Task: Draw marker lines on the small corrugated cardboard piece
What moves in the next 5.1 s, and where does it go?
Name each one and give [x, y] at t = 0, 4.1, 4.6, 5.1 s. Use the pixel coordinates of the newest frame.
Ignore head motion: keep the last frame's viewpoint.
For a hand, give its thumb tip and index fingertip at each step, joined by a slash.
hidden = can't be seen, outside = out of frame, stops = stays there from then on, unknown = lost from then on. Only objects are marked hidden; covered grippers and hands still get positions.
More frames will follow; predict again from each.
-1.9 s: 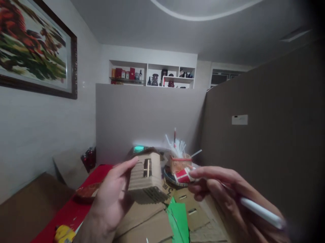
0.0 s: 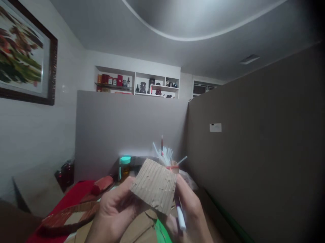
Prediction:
small corrugated cardboard house: [155, 186] [161, 220] [163, 222] [163, 223]
white marker with orange tip and purple band: [178, 206] hidden hidden [229, 242]
left hand: [152, 193]/[152, 177] [150, 224]/outside [149, 222]/outside [144, 228]/outside

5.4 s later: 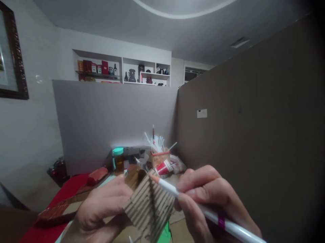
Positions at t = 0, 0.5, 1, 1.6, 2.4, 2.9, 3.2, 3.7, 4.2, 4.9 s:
small corrugated cardboard house: [149, 203] [150, 204] [150, 204] [150, 199] [147, 195] [149, 197] [149, 197] [149, 194] [148, 190] [147, 191]
white marker with orange tip and purple band: [198, 207] [205, 206] [204, 207] [204, 205] [201, 212] [197, 208] [197, 206] [198, 202] [194, 210] [194, 212]
left hand: [134, 210]/[142, 229] [139, 212]/[145, 228] [165, 223]/[164, 214] [136, 207]/[146, 230] [136, 202]/[153, 223] [139, 204]/[151, 225] [139, 203]/[149, 225] [138, 204]/[147, 219] [137, 203]/[148, 219] [139, 199]/[145, 221]
right hand: [181, 190]/[190, 212] [184, 186]/[193, 210] [184, 187]/[194, 211] [185, 186]/[193, 216] [180, 190]/[188, 218] [178, 189]/[185, 216] [178, 185]/[186, 215] [180, 183]/[191, 210] [177, 184]/[188, 217] [173, 190]/[185, 223]

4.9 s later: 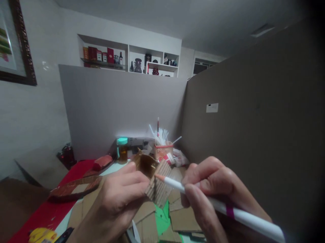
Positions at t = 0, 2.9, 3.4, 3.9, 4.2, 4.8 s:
small corrugated cardboard house: [155, 178] [159, 184] [160, 184] [158, 188] [159, 186] [160, 182]
white marker with orange tip and purple band: [209, 202] hidden hidden [211, 217] [215, 209] [209, 217]
left hand: [147, 185]/[153, 205] [148, 186]/[149, 209] [150, 188]/[152, 214] [147, 190]/[157, 213] [150, 189]/[156, 211] [150, 187]/[157, 207]

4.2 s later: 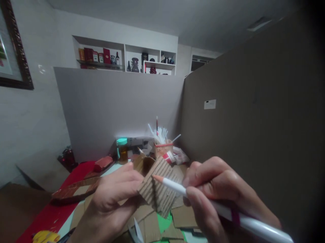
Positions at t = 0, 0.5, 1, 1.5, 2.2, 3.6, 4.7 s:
small corrugated cardboard house: [158, 184] [158, 180] [155, 179] [155, 179] [154, 181] [151, 178] [155, 180]
white marker with orange tip and purple band: [212, 205] [206, 214] [191, 207] [199, 198] [207, 172] [205, 210] [217, 195]
left hand: [148, 188]/[155, 210] [149, 186]/[156, 206] [142, 186]/[152, 204] [144, 187]/[154, 199] [144, 193]/[158, 191] [144, 191]/[157, 188] [145, 182]/[162, 187]
right hand: [183, 186]/[201, 218] [183, 186]/[202, 221] [185, 189]/[200, 218] [182, 189]/[193, 212] [201, 167]/[185, 180] [168, 189]/[180, 202] [183, 182]/[198, 198]

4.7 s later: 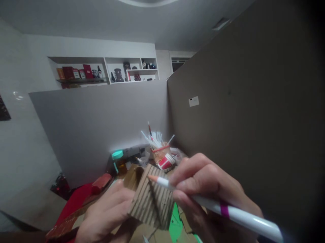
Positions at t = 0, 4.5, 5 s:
left hand: [140, 201]/[158, 202] [147, 203]/[153, 220] [147, 206]/[151, 222]

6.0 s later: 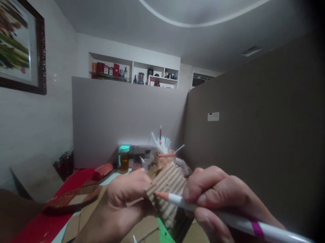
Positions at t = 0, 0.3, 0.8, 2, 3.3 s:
small corrugated cardboard house: [169, 196] [174, 217] [173, 226] [166, 221] [169, 213]
white marker with orange tip and purple band: hidden [216, 203] [200, 199] [219, 197] [210, 199]
left hand: [166, 202]/[171, 213] [166, 220]/[174, 234] [161, 224]/[163, 238] [158, 216]/[171, 228] [166, 220]/outside

